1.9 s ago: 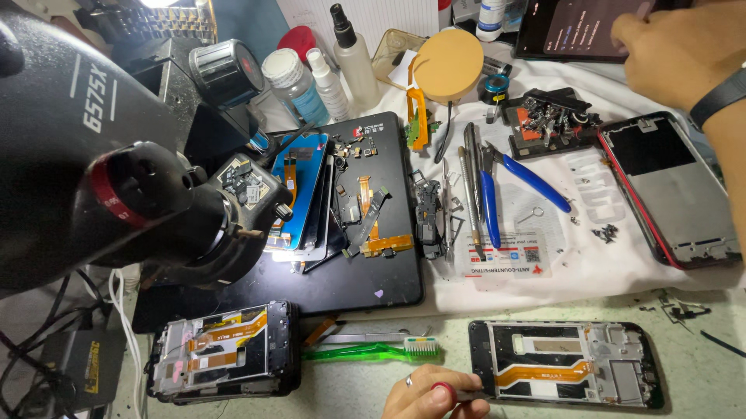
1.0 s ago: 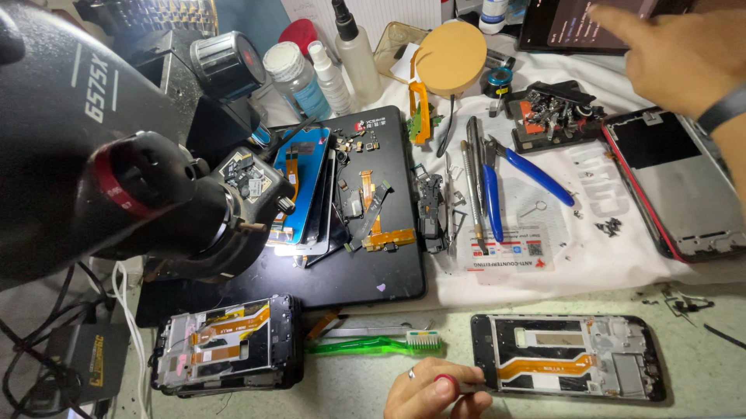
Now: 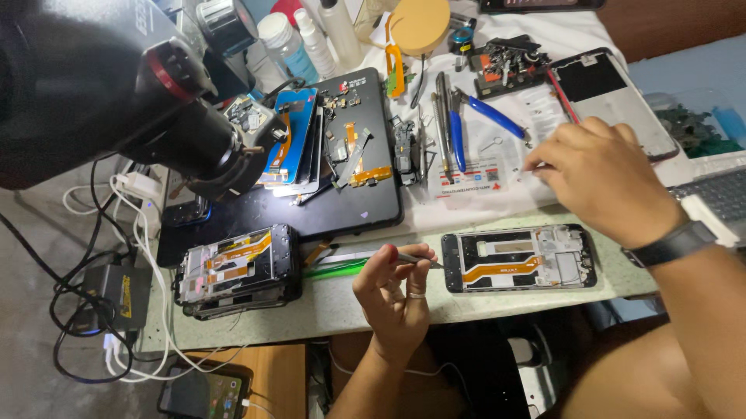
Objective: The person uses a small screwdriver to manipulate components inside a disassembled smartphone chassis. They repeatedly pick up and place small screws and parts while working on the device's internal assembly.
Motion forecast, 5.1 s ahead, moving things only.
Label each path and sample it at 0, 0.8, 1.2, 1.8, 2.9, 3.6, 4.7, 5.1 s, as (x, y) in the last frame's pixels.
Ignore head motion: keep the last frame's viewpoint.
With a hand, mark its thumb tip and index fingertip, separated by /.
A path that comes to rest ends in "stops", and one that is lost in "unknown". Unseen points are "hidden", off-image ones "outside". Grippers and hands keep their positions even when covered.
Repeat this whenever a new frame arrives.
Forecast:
small screwdriver with red cap: (410, 258) (412, 258) (398, 259) (387, 256) (409, 256) (412, 254) (423, 256) (429, 256)
left hand: (425, 265)/(391, 250) (427, 266)/(392, 249) (416, 264)/(372, 250) (406, 259)/(339, 256) (430, 262)/(377, 253) (426, 258)/(402, 249) (435, 263)/(420, 253) (439, 265)/(427, 255)
right hand: (550, 172)/(535, 170) (526, 187)/(535, 183) (525, 174)/(528, 173) (489, 220)/(487, 239) (485, 252)/(481, 256) (462, 279)/(439, 256) (474, 288)/(440, 266) (474, 287)/(446, 263)

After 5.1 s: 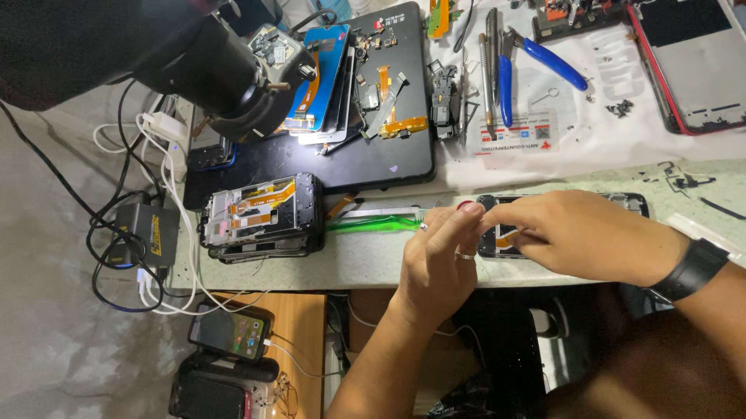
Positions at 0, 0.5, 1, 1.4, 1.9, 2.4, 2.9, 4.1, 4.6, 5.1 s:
small screwdriver with red cap: (469, 209) (475, 215) (488, 200) hidden hidden hidden (481, 201) (469, 216) (473, 240) (467, 244)
left hand: (477, 222)/(468, 207) (487, 227)/(476, 210) (503, 220)/(496, 199) (495, 208)/(487, 190) (488, 219)/(492, 198) (491, 217)/(494, 191) (482, 227)/(493, 200) (486, 226)/(477, 214) (484, 241)/(480, 236) (473, 238)/(481, 236)
right hand: (511, 250)/(481, 222) (511, 245)/(482, 219) (490, 248)/(489, 224) (487, 236)/(488, 221) (489, 236)/(482, 215) (487, 237)/(487, 222) (487, 238)/(488, 219) (641, 58)/(631, 61) outside unknown

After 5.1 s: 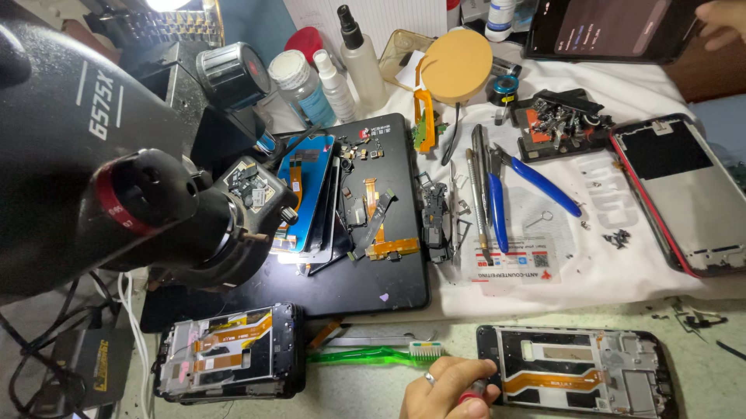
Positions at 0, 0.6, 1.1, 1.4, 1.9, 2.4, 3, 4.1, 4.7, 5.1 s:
left hand: (482, 391)/(487, 374) (492, 401)/(493, 374) (492, 395)/(483, 392) (494, 402)/(495, 377) (499, 405)/(493, 375) (493, 401)/(494, 374) stops

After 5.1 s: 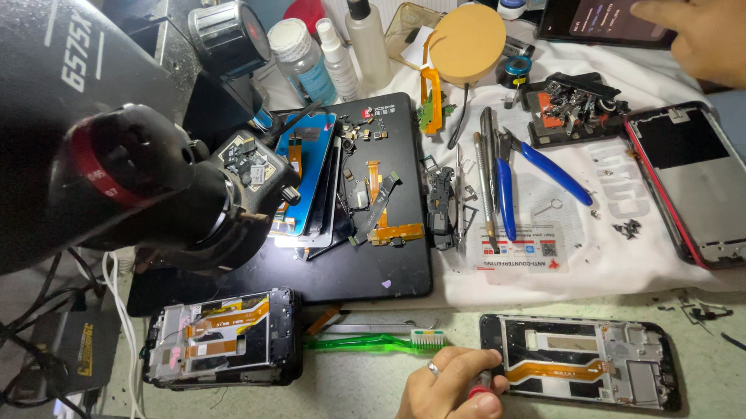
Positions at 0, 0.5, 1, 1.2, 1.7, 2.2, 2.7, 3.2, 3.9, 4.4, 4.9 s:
small screwdriver with red cap: (481, 384) (483, 384) (482, 385) (483, 385) (485, 387) (485, 388) (489, 375) (483, 382) (475, 383) (438, 371) (470, 392)
left hand: (492, 392)/(491, 359) (492, 393)/(493, 362) (491, 391)/(492, 362) (492, 391)/(492, 362) (495, 394)/(493, 361) (496, 395)/(492, 361) (499, 384)/(498, 383) (507, 389)/(494, 396) (491, 382)/(480, 386) (467, 372)/(410, 370) (495, 393)/(482, 407)
right hand: (666, 55)/(647, 32) (671, 41)/(632, 16) (659, 39)/(628, 25) (656, 42)/(623, 25) (654, 40)/(623, 24) (644, 42)/(611, 22) (736, 47)/(707, 9) (593, 383)/(573, 321) (566, 415)/(557, 367) (574, 364)/(560, 319) (625, 247)/(622, 250)

